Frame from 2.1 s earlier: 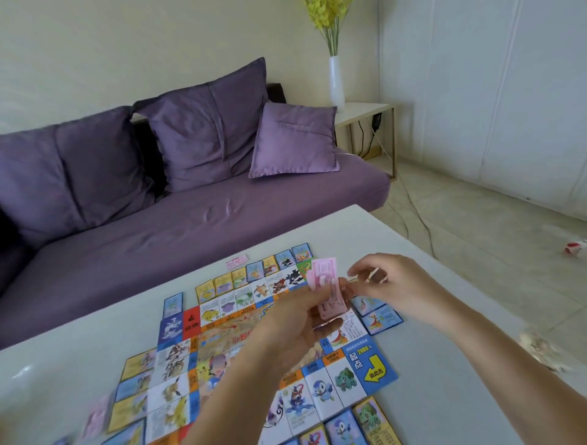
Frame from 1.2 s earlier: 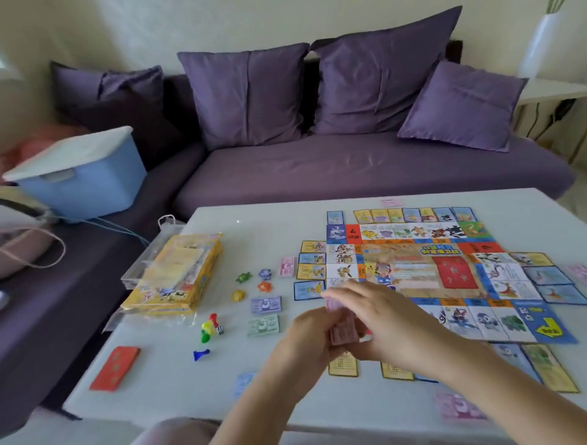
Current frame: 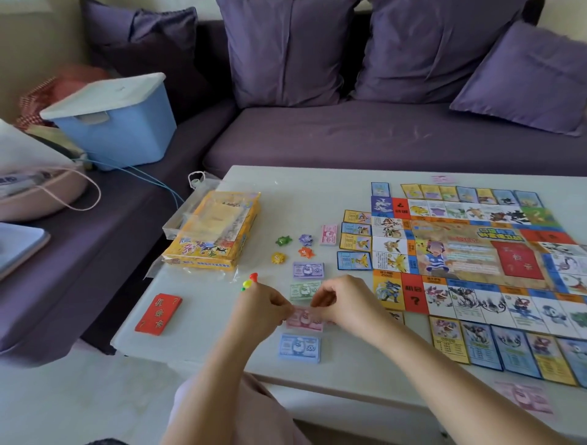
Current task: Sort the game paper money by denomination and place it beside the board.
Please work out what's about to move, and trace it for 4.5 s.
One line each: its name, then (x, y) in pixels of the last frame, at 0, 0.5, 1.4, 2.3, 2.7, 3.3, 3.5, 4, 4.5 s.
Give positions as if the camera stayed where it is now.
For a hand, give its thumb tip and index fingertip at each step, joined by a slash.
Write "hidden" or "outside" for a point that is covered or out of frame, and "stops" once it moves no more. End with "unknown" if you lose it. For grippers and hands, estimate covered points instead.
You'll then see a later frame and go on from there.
stack of blue paper money: (299, 348) (297, 350) (352, 395) (540, 392) (550, 384) (484, 370) (501, 381) (511, 386) (511, 383)
blue paper banknote: hidden hidden hidden hidden hidden (564, 393) (540, 398) (536, 404) (525, 397)
left hand: (290, 306)/(289, 313) (286, 302)/(279, 302) (332, 364)/(339, 393) (514, 392)/(494, 382) (540, 392)/(539, 386) (467, 355)/(476, 362) (476, 364)/(489, 373) (483, 369)/(499, 378) (482, 365)/(499, 374)
right hand: (309, 310)/(310, 306) (308, 360)/(298, 342) (367, 398)/(350, 386) (540, 387)/(552, 389) (544, 384)/(560, 391) (566, 372)/(573, 386) (544, 380)/(553, 401) (537, 426)/(540, 380) (528, 407)/(518, 389)

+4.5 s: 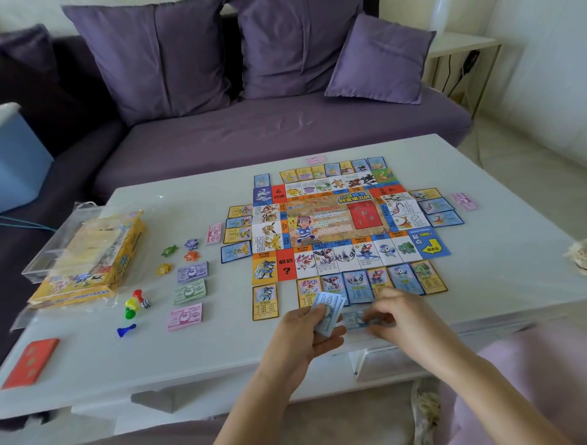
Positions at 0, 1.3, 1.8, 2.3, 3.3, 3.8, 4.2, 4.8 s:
stack of blue paper money: (328, 312) (215, 252) (192, 225) (187, 233) (186, 234) (186, 227) (204, 212) (275, 184)
blue paper banknote: (359, 319) (335, 311) hidden hidden hidden hidden hidden hidden
blue paper banknote: hidden hidden (217, 223) (211, 225) (214, 235) stops
left hand: (323, 306)/(334, 308) (217, 257)/(223, 253) (197, 227)/(203, 228) (187, 237)/(197, 234) (190, 238)/(198, 234) (186, 232)/(198, 231) (213, 217)/(214, 211) (277, 188)/(280, 188)
right hand: (363, 326)/(357, 315) (233, 241)/(226, 234) (207, 221)/(203, 211) (205, 215)/(208, 215) (212, 220)/(211, 220) (197, 195)/(202, 204) (212, 199)/(228, 200) (280, 172)/(281, 170)

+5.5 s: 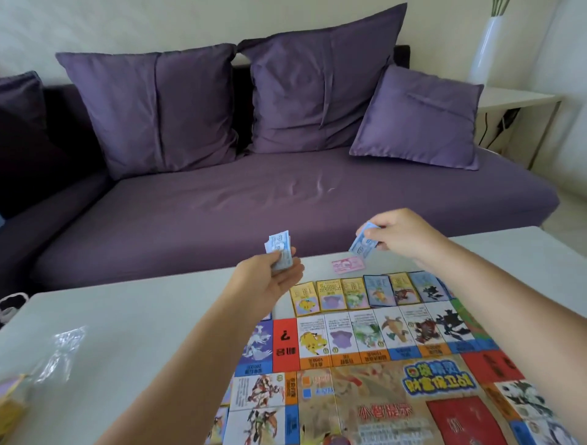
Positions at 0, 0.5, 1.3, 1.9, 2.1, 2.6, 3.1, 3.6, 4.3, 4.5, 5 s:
stack of blue paper money: (279, 250) (310, 244) (312, 245) (380, 296) (466, 352) outside outside outside outside outside outside
blue paper banknote: (364, 240) (343, 258) (345, 264) stops
blue paper banknote: hidden hidden hidden (404, 299) (479, 347) outside outside outside outside outside outside
left hand: (280, 256)/(296, 257) (310, 251)/(325, 252) (312, 252)/(329, 252) (391, 307)/(391, 314) (458, 351)/(454, 360) outside outside outside outside outside outside
right hand: (370, 233)/(357, 236) (344, 249)/(355, 257) (355, 267)/(347, 250) (412, 260)/(400, 281) (476, 341)/(473, 322) outside outside outside outside outside outside

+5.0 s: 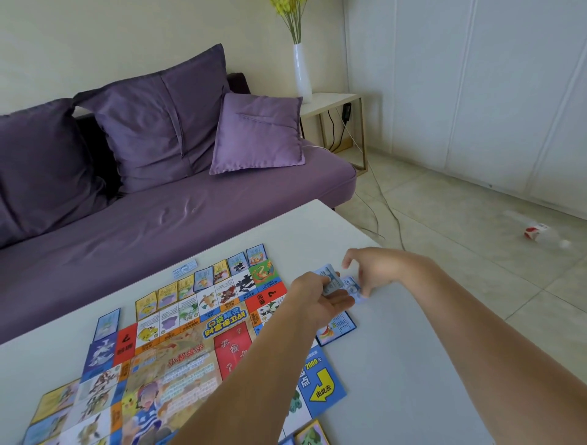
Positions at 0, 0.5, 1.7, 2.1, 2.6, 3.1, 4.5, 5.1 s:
stack of blue paper money: (327, 278) (249, 359) outside outside outside stops
deck of red cards: hidden hidden hidden hidden hidden hidden outside (164, 374)
left hand: (327, 283)/(340, 285) (245, 361)/(266, 365) outside outside outside outside outside (166, 361)/(186, 368)
right hand: (364, 295)/(344, 267) (299, 302)/(288, 306) outside outside outside outside outside (172, 409)/(154, 360)

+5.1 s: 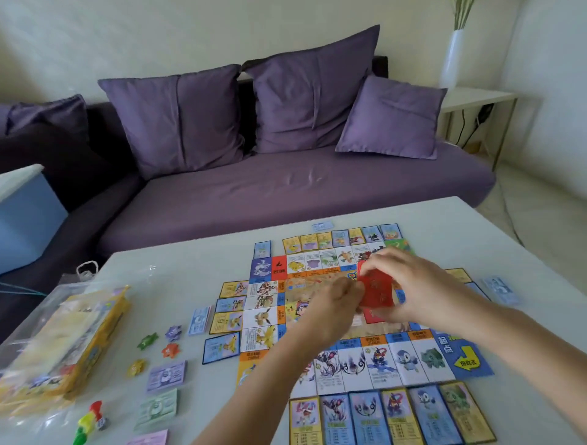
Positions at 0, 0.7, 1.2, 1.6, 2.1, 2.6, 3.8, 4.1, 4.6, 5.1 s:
deck of red cards: (376, 288) (383, 296) (381, 301) stops
blue game pawn: outside outside outside outside outside outside outside outside (29, 438) (339, 350)
green game pawn: (80, 438) (80, 438) (80, 438) (80, 438) (80, 438) (80, 438) (79, 435) (87, 430) (112, 401) (419, 340)
left hand: (361, 283)/(366, 295) (359, 306)/(359, 283) (358, 310)/(359, 288) (356, 309)/(356, 291) (352, 305)/(353, 289) (178, 365)/(157, 381) outside outside (47, 433)/(37, 442) (348, 354)/(346, 356)
right hand: (367, 317)/(357, 278) (382, 311)/(368, 292) (381, 316)/(366, 297) (380, 318)/(365, 299) (372, 314)/(359, 289) (273, 333)/(271, 334) (67, 433)/(61, 430) (70, 439)/(87, 423) (98, 423)/(106, 418) (420, 339)/(422, 339)

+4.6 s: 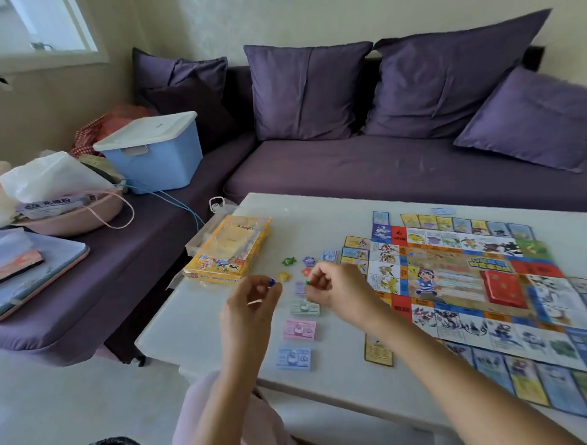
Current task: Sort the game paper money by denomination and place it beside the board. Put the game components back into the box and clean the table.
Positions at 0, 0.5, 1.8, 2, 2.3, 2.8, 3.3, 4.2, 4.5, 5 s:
blue game pawn: (271, 283) (511, 298) outside stops
green game pawn: (307, 283) (584, 318) outside stops
yellow game pawn: (263, 298) (263, 298) (263, 298) (263, 298) (263, 298) (263, 298) (259, 302) (259, 305) (281, 292) (455, 285)
red game pawn: (268, 292) (268, 292) (268, 292) (268, 292) (268, 292) (266, 293) (264, 293) (268, 288) (298, 266) (463, 284)
left hand: (277, 285)/(276, 287) (516, 305)/(516, 305) (577, 328)/(577, 320) (561, 300)/(548, 305) (443, 281)/(416, 309) (268, 303)/(282, 292) (261, 301)/(263, 286) (255, 306)/(255, 299) (278, 298)/(287, 285) (452, 287)/(459, 284)
right hand: (302, 292)/(308, 290) (585, 318)/outside outside outside (508, 312)/(532, 326) (325, 275)/(307, 267) (281, 280)/(258, 287) (269, 288)/(267, 290) (298, 268)/(295, 266) (463, 290)/(466, 281)

